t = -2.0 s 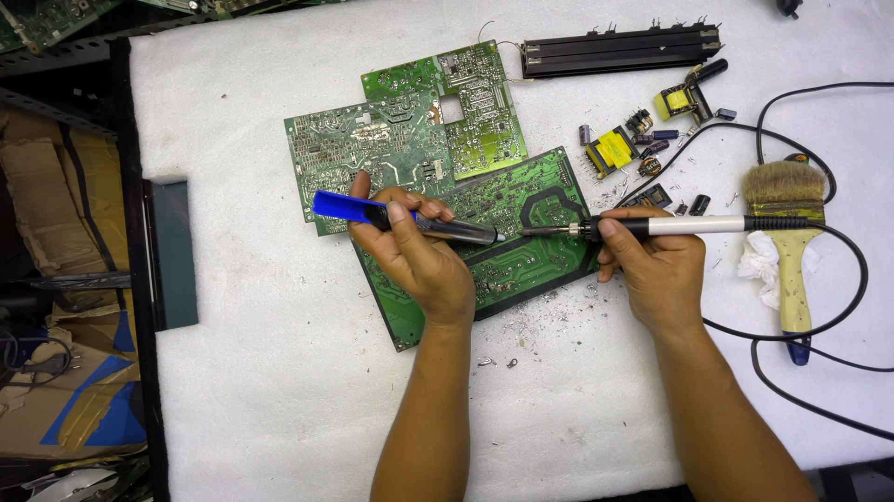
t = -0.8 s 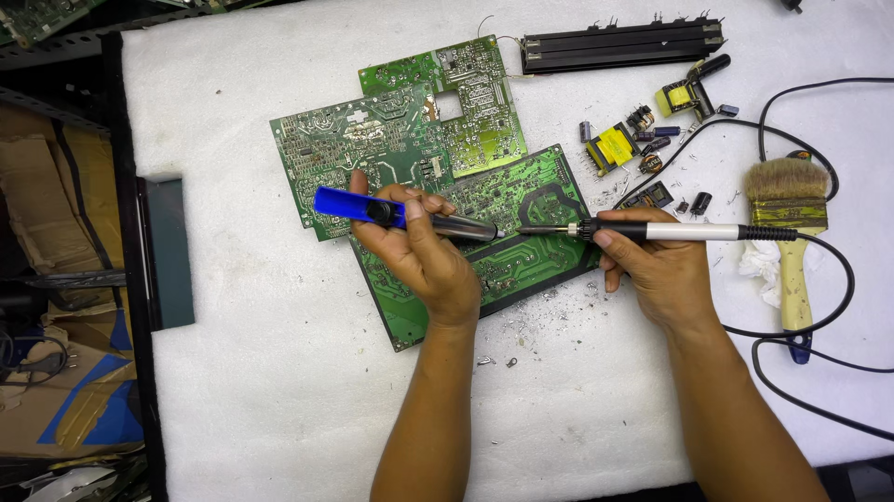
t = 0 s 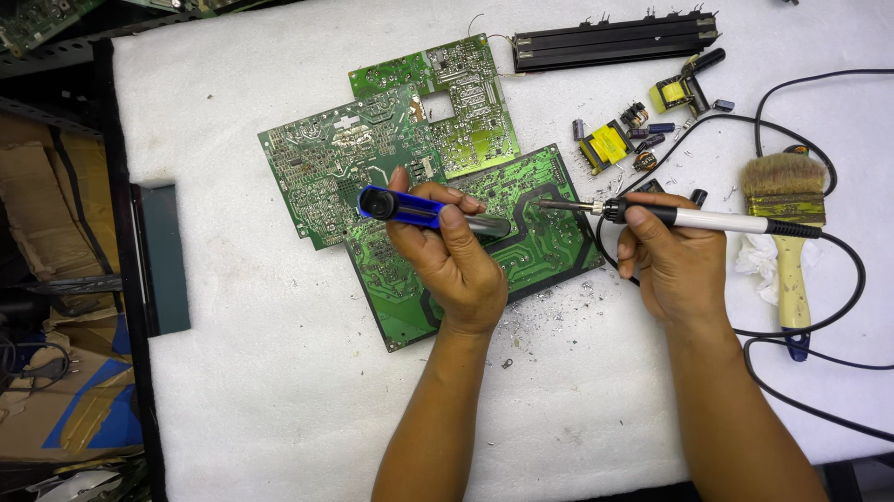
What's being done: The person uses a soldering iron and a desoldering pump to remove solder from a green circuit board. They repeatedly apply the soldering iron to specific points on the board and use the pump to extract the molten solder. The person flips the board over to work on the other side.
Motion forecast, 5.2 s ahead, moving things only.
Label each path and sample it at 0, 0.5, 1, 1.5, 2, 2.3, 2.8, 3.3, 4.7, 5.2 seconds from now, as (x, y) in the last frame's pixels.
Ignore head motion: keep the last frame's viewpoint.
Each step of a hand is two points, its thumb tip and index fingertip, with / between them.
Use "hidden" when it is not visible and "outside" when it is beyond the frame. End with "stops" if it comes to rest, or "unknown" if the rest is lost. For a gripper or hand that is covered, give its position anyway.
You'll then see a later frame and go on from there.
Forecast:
blue and grey desoldering pump: (434, 215) (349, 263) (357, 240) (390, 215) (392, 212) (392, 213) (391, 214) (391, 214) (393, 216) (421, 207)
white and black soldering iron: (679, 218) (661, 228) (655, 232) (653, 233) (650, 232) (648, 231) (645, 236) (645, 236) (644, 238) (652, 228)
left hand: (443, 208)/(402, 173) (245, 260)/(343, 263) (299, 227)/(278, 190) (377, 198)/(344, 173) (382, 198)/(337, 169) (383, 200)/(336, 171) (386, 203)/(332, 175) (387, 202)/(330, 176) (394, 212)/(336, 178) (434, 202)/(382, 165)
right hand: (628, 212)/(626, 202) (602, 223)/(603, 215) (595, 231)/(597, 220) (592, 231)/(594, 220) (589, 231)/(592, 219) (586, 236)/(589, 220) (582, 246)/(588, 223) (582, 243)/(590, 220) (581, 238)/(591, 223) (606, 221)/(606, 214)

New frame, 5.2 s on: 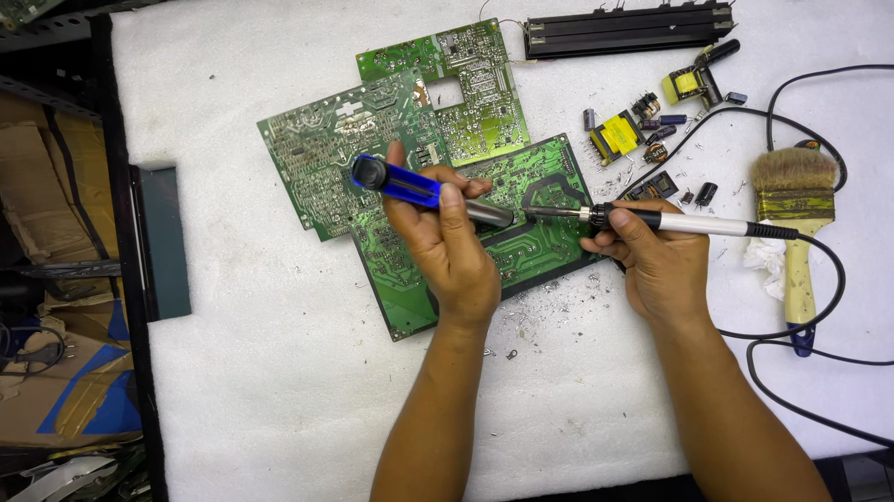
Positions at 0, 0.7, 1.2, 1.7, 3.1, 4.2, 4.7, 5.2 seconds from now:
blue and grey desoldering pump: (433, 194) (355, 231) (384, 217) (390, 214) (396, 210) stops
white and black soldering iron: (662, 222) (658, 233) (657, 236) (654, 241) (645, 256) (653, 241) (652, 246) (650, 250)
left hand: (446, 189)/(394, 149) (294, 215)/(316, 170) (337, 216)/(347, 174) (359, 211)/(363, 174) (401, 203)/(370, 174) (407, 201)/(377, 170) stops
right hand: (615, 214)/(616, 206) (597, 227)/(603, 218) (592, 230)/(598, 219) (586, 234)/(599, 223) (579, 257)/(593, 230) (592, 232)/(601, 224) (591, 235)/(601, 225) (586, 240)/(597, 225)

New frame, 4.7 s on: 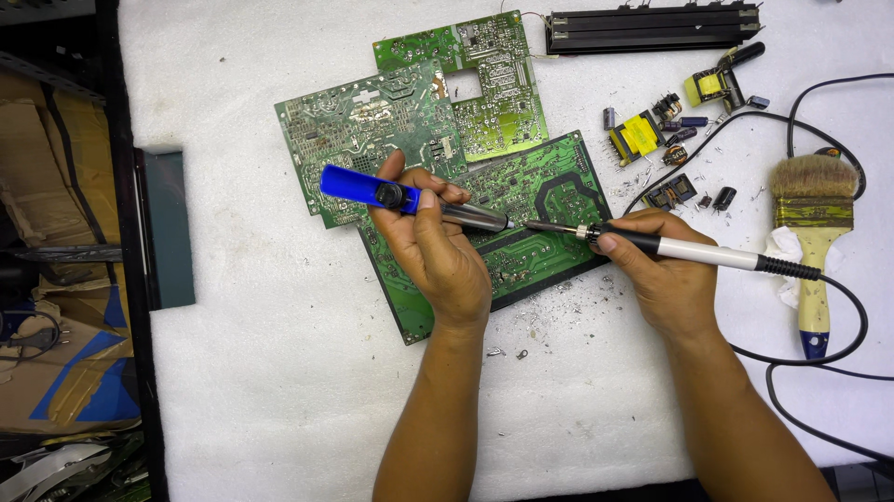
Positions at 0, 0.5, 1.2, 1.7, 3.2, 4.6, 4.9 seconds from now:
blue and grey desoldering pump: (416, 201) (420, 201) (424, 199) (451, 195) (402, 210) (404, 206) (407, 205)
white and black soldering iron: (669, 248) (668, 253) (666, 254) (691, 241) (677, 221) (557, 97) (550, 100)
left hand: (428, 195)/(398, 160) (430, 195)/(399, 160) (436, 198)/(405, 158) (471, 192)/(448, 153) (378, 206)/(373, 162) (393, 204)/(384, 158) (410, 203)/(384, 156)
right hand: (607, 235)/(617, 225) (602, 240)/(614, 226) (599, 244)/(614, 224) (629, 223)/(639, 213) (610, 208)/(616, 212) (515, 160)/(537, 158) (512, 165)/(525, 156)

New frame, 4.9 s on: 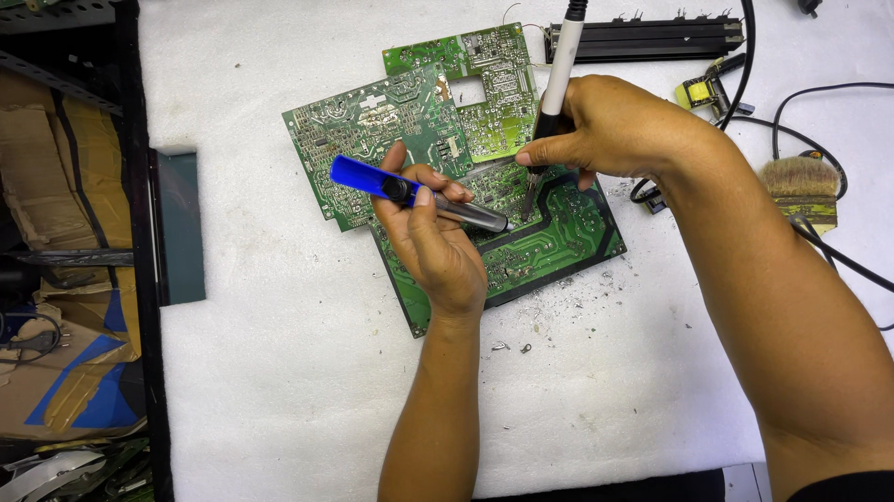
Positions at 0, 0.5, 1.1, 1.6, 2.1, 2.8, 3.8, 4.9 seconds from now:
blue and grey desoldering pump: (420, 197) (428, 195) (460, 189) (382, 233) (391, 210) (413, 201) stops
white and black soldering iron: (553, 100) (601, 109) (708, 184) (678, 232) (670, 252) (661, 264) (645, 284) (634, 294)
left hand: (423, 194)/(398, 150) (438, 192)/(405, 150) (475, 185)/(452, 146) (284, 229)/(380, 227) (341, 206)/(325, 168) (398, 191)/(372, 162) (403, 188)/(373, 162) (427, 189)/(376, 162)
right hand: (518, 161)/(530, 153) (552, 173)/(559, 162) (643, 190)/(646, 184) (609, 219)/(616, 214) (612, 233)/(621, 228) (606, 244)/(615, 235) (584, 262)/(609, 253) (574, 268)/(598, 257)

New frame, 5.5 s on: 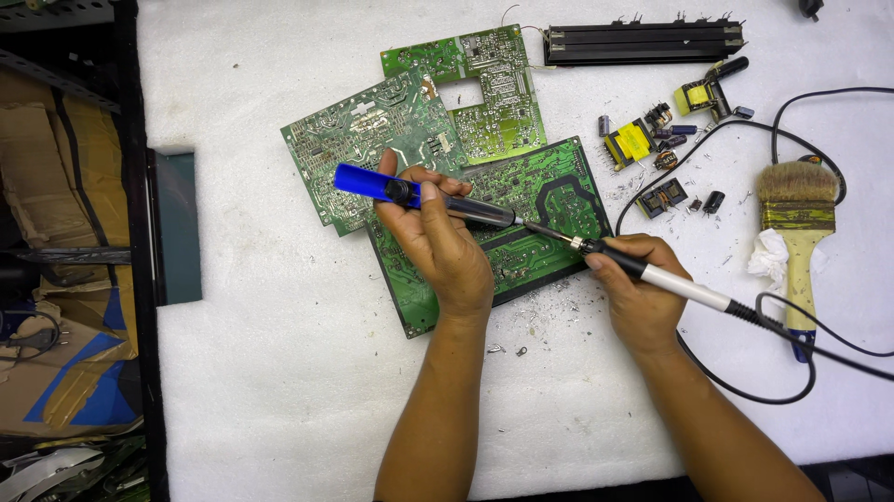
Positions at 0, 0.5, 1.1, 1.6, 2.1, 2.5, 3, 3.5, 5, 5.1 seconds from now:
blue and grey desoldering pump: (426, 198) (432, 187) (348, 242) (360, 221) (405, 203) (404, 200) (406, 197) (409, 196) (456, 190) (436, 189)
white and black soldering iron: (650, 275) (667, 267) (661, 274) (647, 275) (647, 273) (638, 289) (627, 299) (623, 303) (667, 261) (665, 263)
left hand: (427, 189)/(390, 159) (433, 180)/(395, 143) (236, 281)/(366, 248) (305, 210)/(311, 162) (362, 198)/(384, 156) (369, 196)/(385, 160) (382, 190)/(389, 161) (392, 188)/(394, 160) (476, 186)/(456, 147) (444, 187)/(430, 150)
right hand: (596, 256)/(612, 248) (617, 244)/(626, 237) (610, 261)/(618, 240) (595, 259)/(599, 244) (594, 256)/(598, 244) (590, 265)/(600, 252) (575, 273)/(590, 258) (571, 277)/(585, 260) (626, 239)/(625, 226) (620, 243)/(622, 229)

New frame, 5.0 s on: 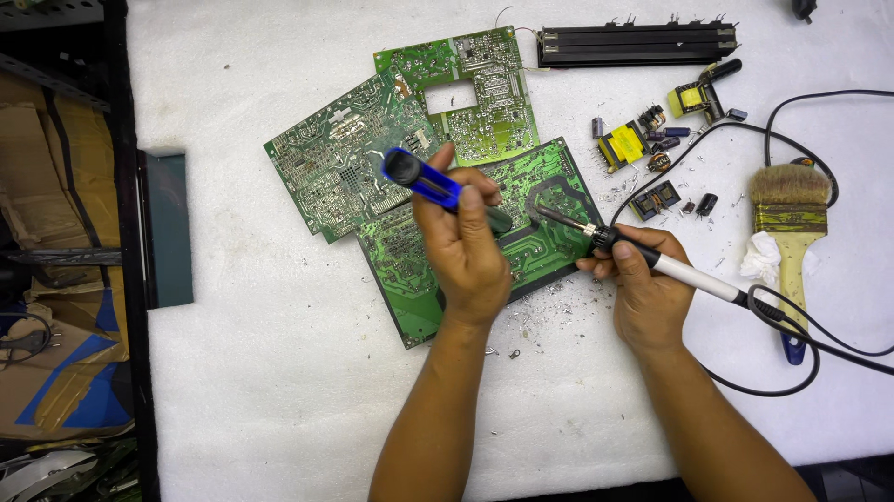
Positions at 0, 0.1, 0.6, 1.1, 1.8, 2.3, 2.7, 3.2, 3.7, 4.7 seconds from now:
blue and grey desoldering pump: (447, 194) (427, 193) (345, 230) (370, 211) (384, 205) (385, 204) (387, 202) (390, 198) (393, 196) (410, 194)
white and black soldering iron: (659, 264) (658, 265) (644, 270) (635, 274) (624, 291) (619, 297) (619, 297) (614, 302) (608, 309) (645, 273)
left hand: (467, 190)/(448, 150) (435, 191)/(421, 154) (272, 220)/(328, 190) (322, 206)/(333, 163) (344, 200)/(356, 162) (348, 199)/(357, 161) (357, 198)/(361, 162) (384, 195)/(366, 162) (395, 192)/(372, 159) (421, 189)/(397, 155)
right hand: (619, 242)/(618, 229) (614, 246)/(615, 231) (597, 249)/(596, 239) (582, 258)/(587, 247) (568, 268)/(585, 255) (564, 273)/(581, 256) (564, 275)/(581, 258) (561, 275)/(576, 260) (557, 281)/(569, 266) (593, 259)/(602, 240)

